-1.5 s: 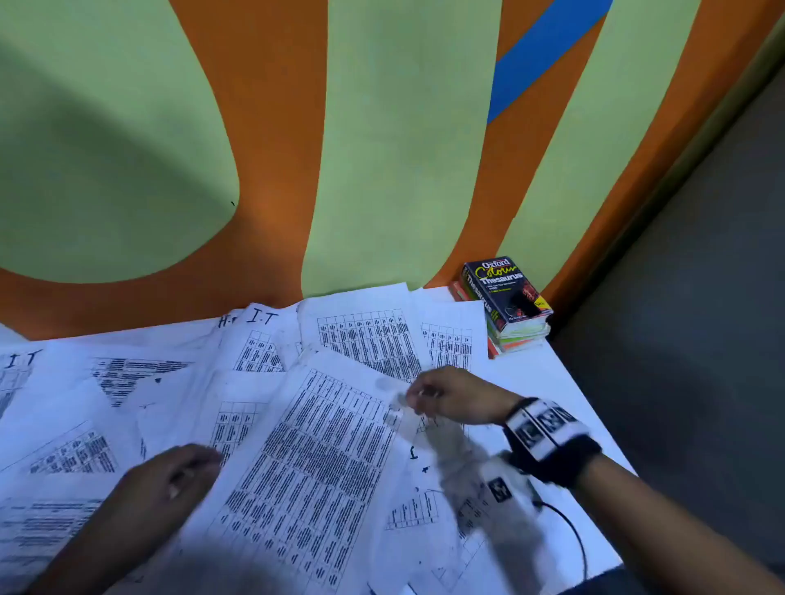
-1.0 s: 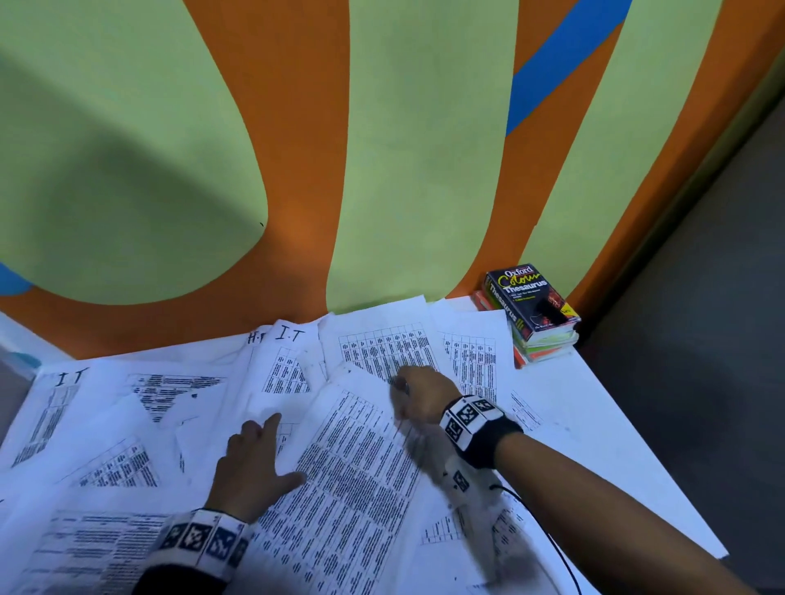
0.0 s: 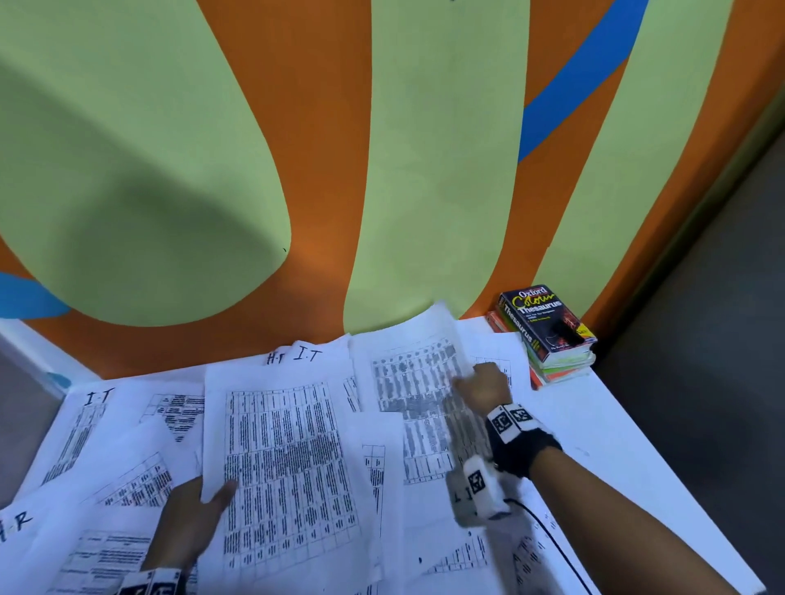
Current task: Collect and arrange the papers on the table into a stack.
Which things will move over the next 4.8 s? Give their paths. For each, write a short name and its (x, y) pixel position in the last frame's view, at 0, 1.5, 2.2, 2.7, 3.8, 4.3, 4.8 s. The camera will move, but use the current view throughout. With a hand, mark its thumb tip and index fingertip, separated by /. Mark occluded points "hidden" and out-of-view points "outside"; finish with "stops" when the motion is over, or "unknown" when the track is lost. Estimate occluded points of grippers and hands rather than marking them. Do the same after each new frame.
stack of printed papers: (287, 472) (305, 393) (364, 286) (337, 351) (70, 388) (99, 404) (133, 407)
printed sheets marked IT: (417, 405) (460, 314) hidden hidden hidden hidden hidden
hole-punched printed sheets: hidden hidden hidden hidden (394, 390) (373, 443) (368, 447)
left hand: (237, 476)/(233, 487) (259, 408)/(262, 396) (289, 337)/(282, 311) (281, 353)/(274, 346) (59, 399)/(30, 468) (84, 411)/(48, 487) (113, 410)/(72, 484)
right hand: (457, 381)/(466, 387) (491, 298)/(499, 298) (425, 276)/(433, 270) (404, 328)/(411, 330) (366, 434)/(377, 423) (409, 340)/(432, 310) (403, 408)/(429, 355)

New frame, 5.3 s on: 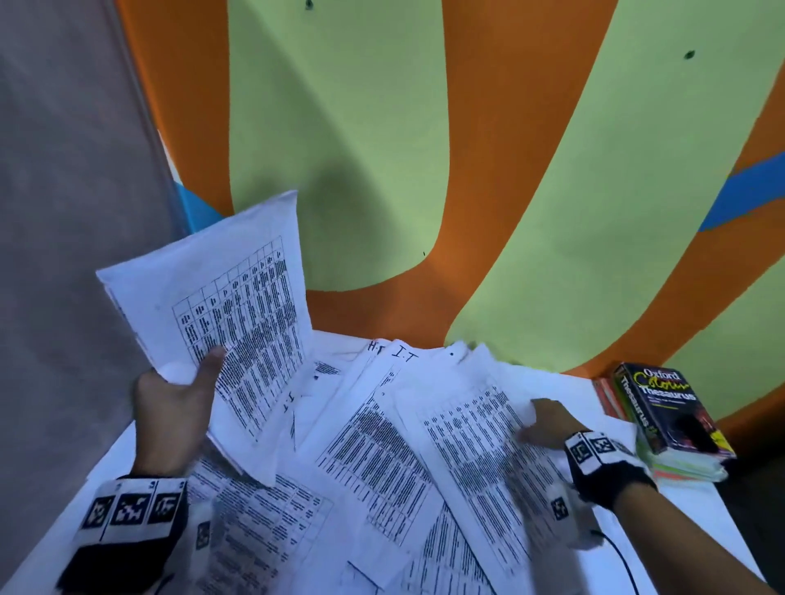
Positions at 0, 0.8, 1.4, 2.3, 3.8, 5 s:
stack of printed papers: (231, 337) (129, 355) (49, 382) (175, 328) (412, 375) (225, 345)
hole-punched printed sheets: (485, 466) (404, 395) (265, 535) (402, 382) hidden hidden
left hand: (222, 341)/(183, 390) (87, 352)/(69, 425) outside (169, 336)/(167, 357) (389, 343)/(378, 341) (195, 359)/(189, 383)
right hand: (511, 428)/(536, 399) (445, 352)/(469, 372) (304, 478)/(320, 459) (442, 370)/(441, 359) (479, 326)/(524, 262) (451, 448)/(461, 418)

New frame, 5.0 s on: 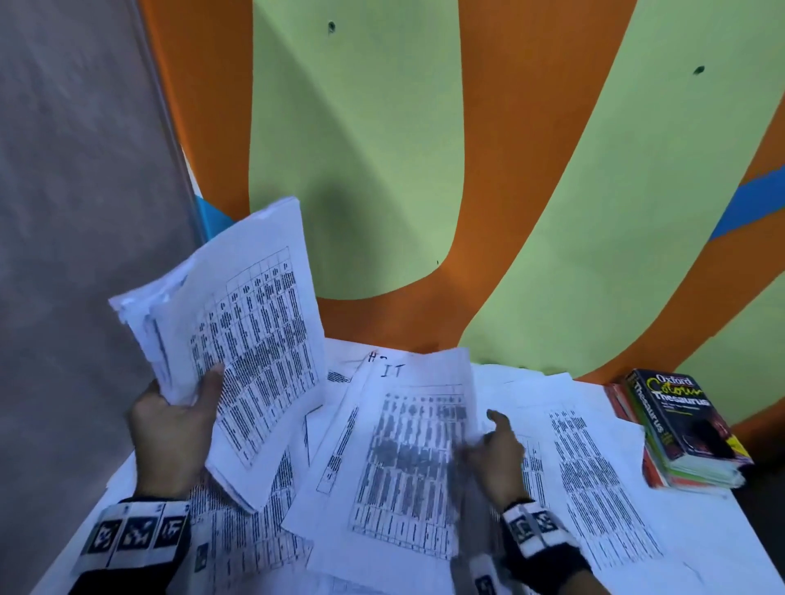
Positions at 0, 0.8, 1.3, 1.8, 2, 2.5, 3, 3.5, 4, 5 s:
stack of printed papers: (248, 353) (244, 363) (235, 370) (233, 366) (253, 348) (329, 352) (351, 362) (374, 367) (402, 354) (475, 359)
printed sheets headed IT: (405, 466) (521, 446) (394, 449) (438, 432) (521, 457) (550, 491) (561, 501) (647, 415) (531, 412) hidden
left hand: (220, 368)/(213, 391) (217, 375)/(210, 406) (205, 385)/(188, 431) (208, 384)/(200, 406) (227, 366)/(215, 396) (304, 358)/(289, 383) (326, 364)/(306, 391) (350, 355)/(330, 381) (426, 363)/(415, 358) (436, 350)/(428, 338)
right hand: (468, 454)/(476, 424) (559, 406)/(564, 394) (446, 412)/(462, 417) (485, 411)/(495, 410) (573, 441)/(591, 447) (634, 462)/(632, 471) (622, 492)/(620, 487) (696, 408)/(705, 417) (568, 396)/(562, 375) (534, 352)/(570, 307)

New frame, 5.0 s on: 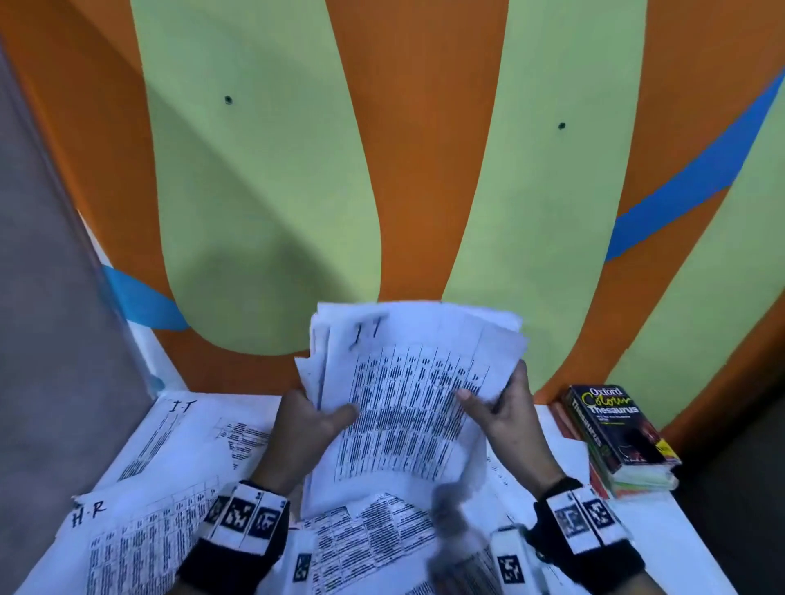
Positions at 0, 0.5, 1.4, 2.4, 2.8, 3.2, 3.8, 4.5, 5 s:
stack of printed papers: (405, 407) (400, 414) (406, 402) (256, 371) (112, 411) (58, 452) outside (54, 437) (134, 435)
fanned printed sheets marked HR: (374, 534) (374, 534) (374, 534) (355, 524) (354, 520) (341, 435) (188, 552) (416, 494) (452, 524)
left hand: (365, 404)/(355, 392) (371, 380)/(345, 344) (376, 367)/(359, 363) (223, 370)/(188, 417) (77, 418)/(54, 481) (24, 463)/outside outside (36, 448)/(13, 505) (118, 439)/(68, 510)
right hand: (462, 391)/(488, 343) (474, 346)/(492, 300) (469, 377)/(477, 373) (387, 477)/(378, 430) (382, 479)/(360, 435) (385, 397)/(384, 394) (220, 538)/(235, 531) (455, 489)/(468, 487) (499, 514)/(509, 496)

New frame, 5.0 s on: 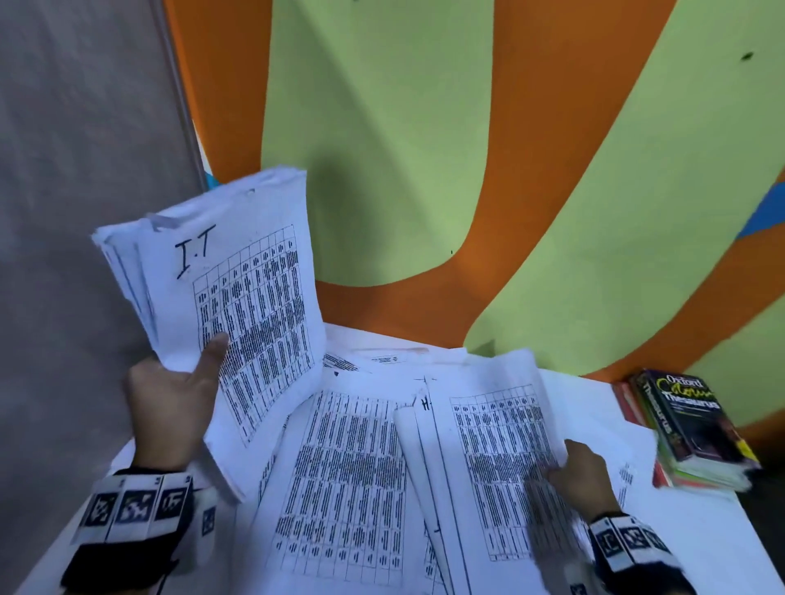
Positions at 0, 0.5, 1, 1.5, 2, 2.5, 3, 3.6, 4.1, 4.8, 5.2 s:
stack of printed papers: (243, 329) (255, 342) (251, 355) (307, 339) (375, 376) (355, 447) (343, 430) (359, 390) (363, 412) (413, 333) (426, 303)
fanned printed sheets marked HR: (503, 472) (507, 457) (542, 417) (653, 292) (568, 298) (557, 225) (514, 278) (523, 285) (537, 347) hidden hidden
left hand: (229, 330)/(190, 381) (238, 340)/(191, 391) (235, 353)/(193, 404) (285, 317)/(261, 344) (358, 318)/(337, 350) (362, 375)/(350, 364) (357, 353)/(358, 353) (394, 423)/(383, 381) (367, 410)/(365, 383) (338, 324)/(357, 343) (379, 324)/(367, 302)
right hand: (550, 473)/(562, 460) (550, 442)/(557, 442) (578, 410)/(592, 428) (682, 287)/(718, 326) (597, 302)/(629, 318) (568, 261)/(556, 264) (525, 293)/(551, 303) (549, 307)/(545, 314) (556, 358)/(536, 358) (454, 339)/(459, 329) (468, 299)/(494, 260)

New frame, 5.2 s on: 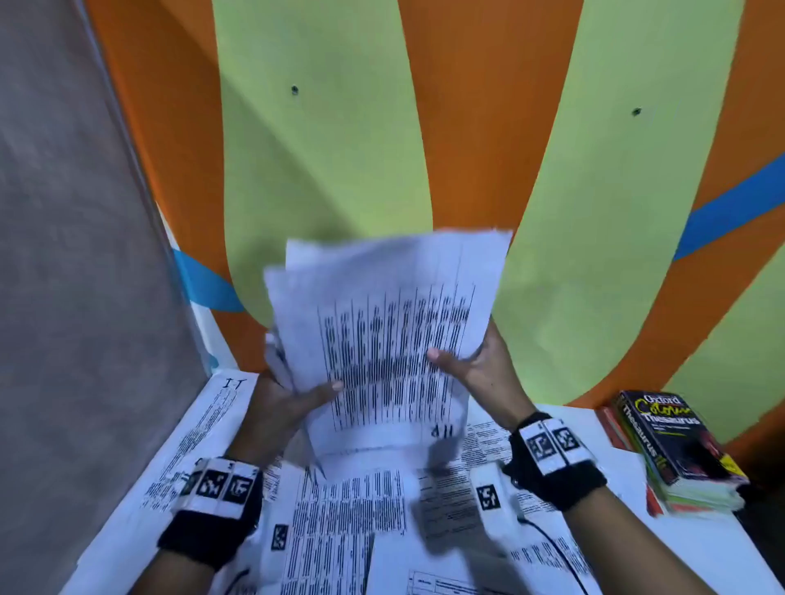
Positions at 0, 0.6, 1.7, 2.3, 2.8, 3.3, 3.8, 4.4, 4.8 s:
stack of printed papers: (386, 356) (397, 388) (400, 375) (345, 362) (243, 350) (223, 382) (222, 374) (263, 370) (216, 374)
printed sheets marked HR: (343, 528) (343, 528) (343, 528) (343, 528) (418, 520) (334, 525) (445, 481) (492, 491) (487, 444)
left hand: (342, 382)/(329, 361) (351, 365)/(325, 329) (360, 362)/(349, 352) (316, 375)/(285, 408) (227, 372)/(220, 389) (211, 407)/(201, 440) (210, 396)/(198, 423) (241, 392)/(230, 411) (202, 400)/(193, 424)
right hand: (425, 349)/(449, 307) (441, 364)/(460, 328) (456, 358)/(470, 339) (470, 564)/(476, 538) (452, 469)/(473, 473) (378, 470)/(387, 473) (490, 462)/(503, 472) (538, 496)/(522, 506) (556, 412)/(581, 446)

